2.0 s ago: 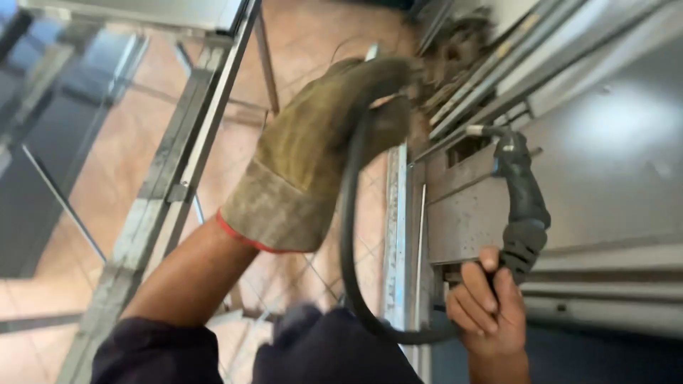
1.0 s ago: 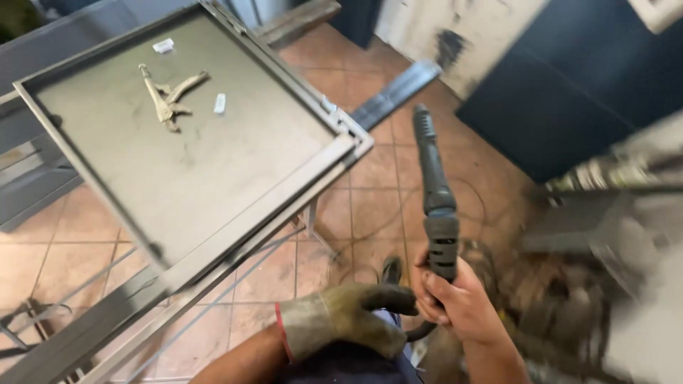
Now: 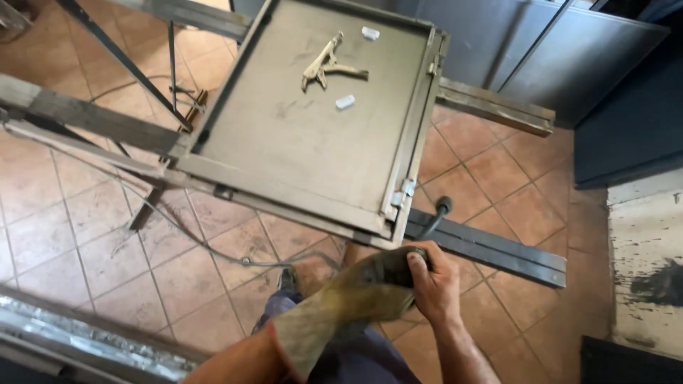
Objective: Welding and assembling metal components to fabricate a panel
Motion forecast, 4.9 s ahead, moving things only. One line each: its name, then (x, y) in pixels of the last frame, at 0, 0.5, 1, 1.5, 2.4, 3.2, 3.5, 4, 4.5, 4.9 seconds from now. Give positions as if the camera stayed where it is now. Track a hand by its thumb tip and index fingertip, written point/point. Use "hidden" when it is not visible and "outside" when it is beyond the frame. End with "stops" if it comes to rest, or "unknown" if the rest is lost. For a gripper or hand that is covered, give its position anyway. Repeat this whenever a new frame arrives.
leather welding glove with red trim: (347, 304) (279, 159) (267, 134) stops
white plastic magnetic catch: (345, 102) (345, 102) (343, 122) (341, 148) (308, 144) (276, 121) (281, 119) (287, 141) (245, 141) (245, 141)
small metal strike plate: hidden hidden hidden hidden hidden (277, 136) (301, 149) (245, 185) hidden hidden
left hand: (374, 255)/(382, 254) (192, 106)/(196, 95) (342, 103)/(343, 105) (336, 148)/(333, 133) (307, 150)/(304, 137) (274, 133)/(276, 133) (283, 129)/(287, 129) (249, 186)/(257, 182) (112, 207)/(129, 207) outside
right hand: (411, 252)/(403, 245) (343, 160)/(349, 144) (348, 176)/(349, 167) (334, 157)/(342, 143) (318, 140)/(314, 149) (280, 139)/(279, 132) (300, 148)/(301, 148) (298, 149)/(306, 152) (153, 194)/(157, 197) outside

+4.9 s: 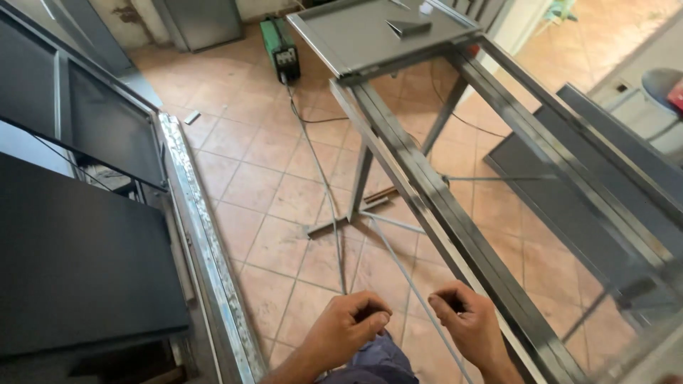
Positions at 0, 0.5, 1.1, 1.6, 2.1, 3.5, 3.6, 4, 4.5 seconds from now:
triangular metal square: (408, 28) (408, 28) (408, 28) (408, 28) (409, 34) outside outside outside outside
small screwdriver with red cap: (399, 3) (399, 3) (399, 3) (386, 12) (319, 48) hidden hidden outside outside
left hand: (386, 316)/(389, 318) (331, 100)/(333, 102) (381, 8)/(388, 7) (377, 9)/(382, 13) (395, 40)/(420, 21) outside outside outside outside
right hand: (432, 299)/(435, 307) (382, 110)/(384, 114) (353, 36)/(354, 44) (344, 15)/(361, 24) (317, 39)/(317, 41) outside outside outside outside

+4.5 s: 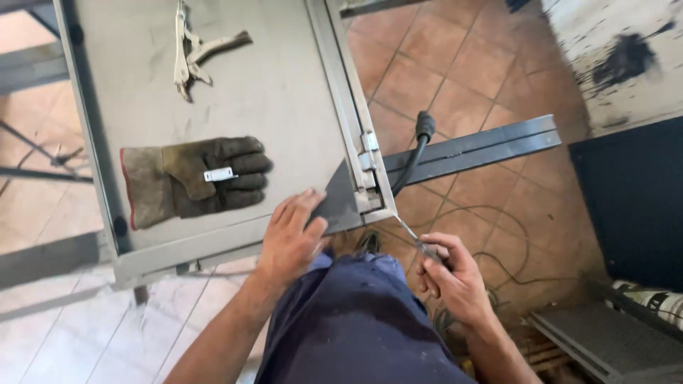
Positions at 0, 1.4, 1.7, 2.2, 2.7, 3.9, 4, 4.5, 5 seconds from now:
white plastic magnetic catch: (219, 175) (219, 175) (219, 175) (219, 175) (219, 175) (219, 175) (219, 175) (229, 174) (243, 188)
triangular metal square: (338, 203) (343, 189) (343, 188) (342, 187) (339, 193) (476, 141) (476, 148) stops
small screwdriver with red cap: (422, 244) (395, 221) (394, 228) (394, 219) (444, 222) (501, 138) (504, 134) (501, 146) (501, 146)
left hand: (328, 234)/(319, 227) (340, 213)/(346, 201) (340, 217)/(347, 201) (339, 210)/(346, 200) (334, 222)/(329, 214) (486, 181)/(486, 159) (490, 191)/(487, 173) (220, 185)/(224, 168) (232, 201)/(231, 185)
right hand: (428, 259)/(425, 241) (385, 219)/(383, 209) (381, 228)/(383, 227) (381, 218)/(383, 213) (428, 228)/(428, 213) (497, 151)/(508, 141) (507, 147)/(515, 137) (417, 185)/(413, 180) (235, 195)/(237, 186)

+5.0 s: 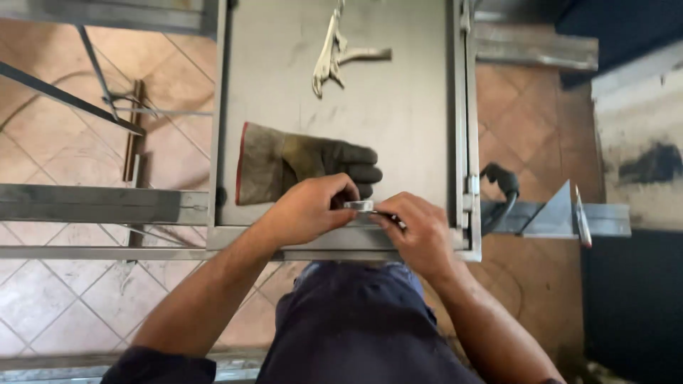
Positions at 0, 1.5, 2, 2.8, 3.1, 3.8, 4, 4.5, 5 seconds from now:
leather welding glove with red trim: (304, 163) (309, 181) (343, 194) (334, 208) (337, 201) (358, 232) (386, 274) (384, 271) (396, 270)
white plastic magnetic catch: (360, 206) (351, 123) stops
small metal strike plate: (376, 213) (377, 263) (363, 248) hidden hidden hidden (445, 250) (434, 250) (451, 244)
left hand: (359, 218)/(355, 201) (247, 156)/(249, 156) (310, 223)/(319, 206) (373, 157)/(378, 136) (378, 162)/(381, 133) (434, 195)/(430, 172) (450, 239)/(435, 213) (441, 244)/(430, 214) (454, 271)/(451, 229)
right hand: (373, 215)/(373, 207) (372, 268)/(378, 266) (328, 249)/(354, 242) (293, 290)/(319, 287) (292, 281)/(316, 288) (420, 286)/(412, 266) (454, 253)/(454, 241) (443, 248)/(448, 243) (462, 260)/(469, 245)

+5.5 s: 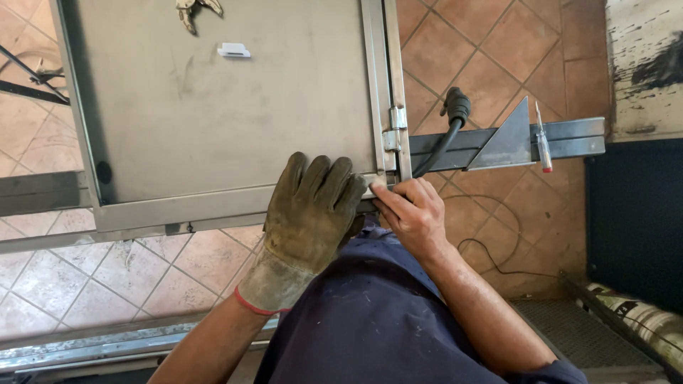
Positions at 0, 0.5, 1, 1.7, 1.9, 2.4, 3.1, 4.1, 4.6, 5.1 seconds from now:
leather welding glove with red trim: (305, 229) (309, 230) (313, 230) (262, 270) (220, 277) (150, 202) (156, 179) stops
small metal strike plate: (370, 186) (369, 195) (371, 195) (373, 194) (373, 194) (373, 194) (373, 194) (373, 194) (376, 193) (378, 203)
metal locking pliers: (194, 10) (194, 10) (194, 10) (194, 10) (194, 10) outside (250, 95) (453, 287) (400, 272) (378, 263)
left hand: (359, 198)/(357, 169) (362, 195)/(351, 168) (369, 195)/(368, 170) (310, 234)/(289, 186) (204, 189)/(208, 180) (130, 156)/(114, 118) (169, 220)/(117, 156) (402, 267)/(416, 253) (361, 189)/(383, 182) (368, 194)/(387, 190)
right hand: (375, 196)/(376, 187) (379, 215)/(374, 201) (381, 213)/(378, 200) (299, 82)/(293, 53) (224, 230)/(204, 166) outside (311, 84)/(318, 97) (417, 305)/(418, 298) (375, 277)/(372, 268) (363, 276)/(366, 258)

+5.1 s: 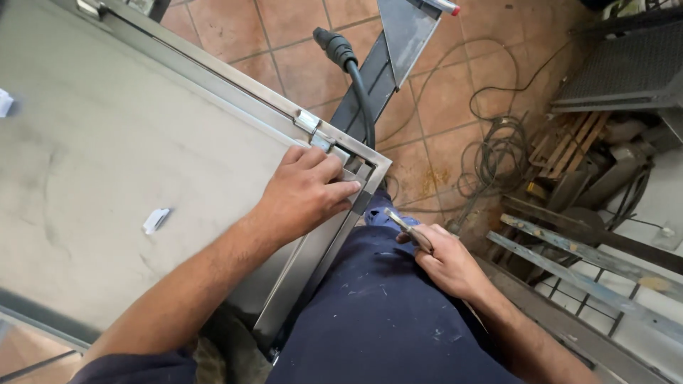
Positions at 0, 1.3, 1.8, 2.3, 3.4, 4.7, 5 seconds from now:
metal locking pliers: (412, 233) (390, 227) (389, 227) (389, 223) stops
left hand: (346, 203)/(353, 188) (328, 156)/(325, 161) (346, 185)/(343, 166) (355, 188)/(343, 171) (348, 197)/(345, 166) (355, 195)/(344, 169) (355, 194)/(343, 167)
right hand: (412, 253)/(400, 237) (404, 246)/(385, 223) (405, 247)/(384, 221) (404, 245)/(387, 216) stops

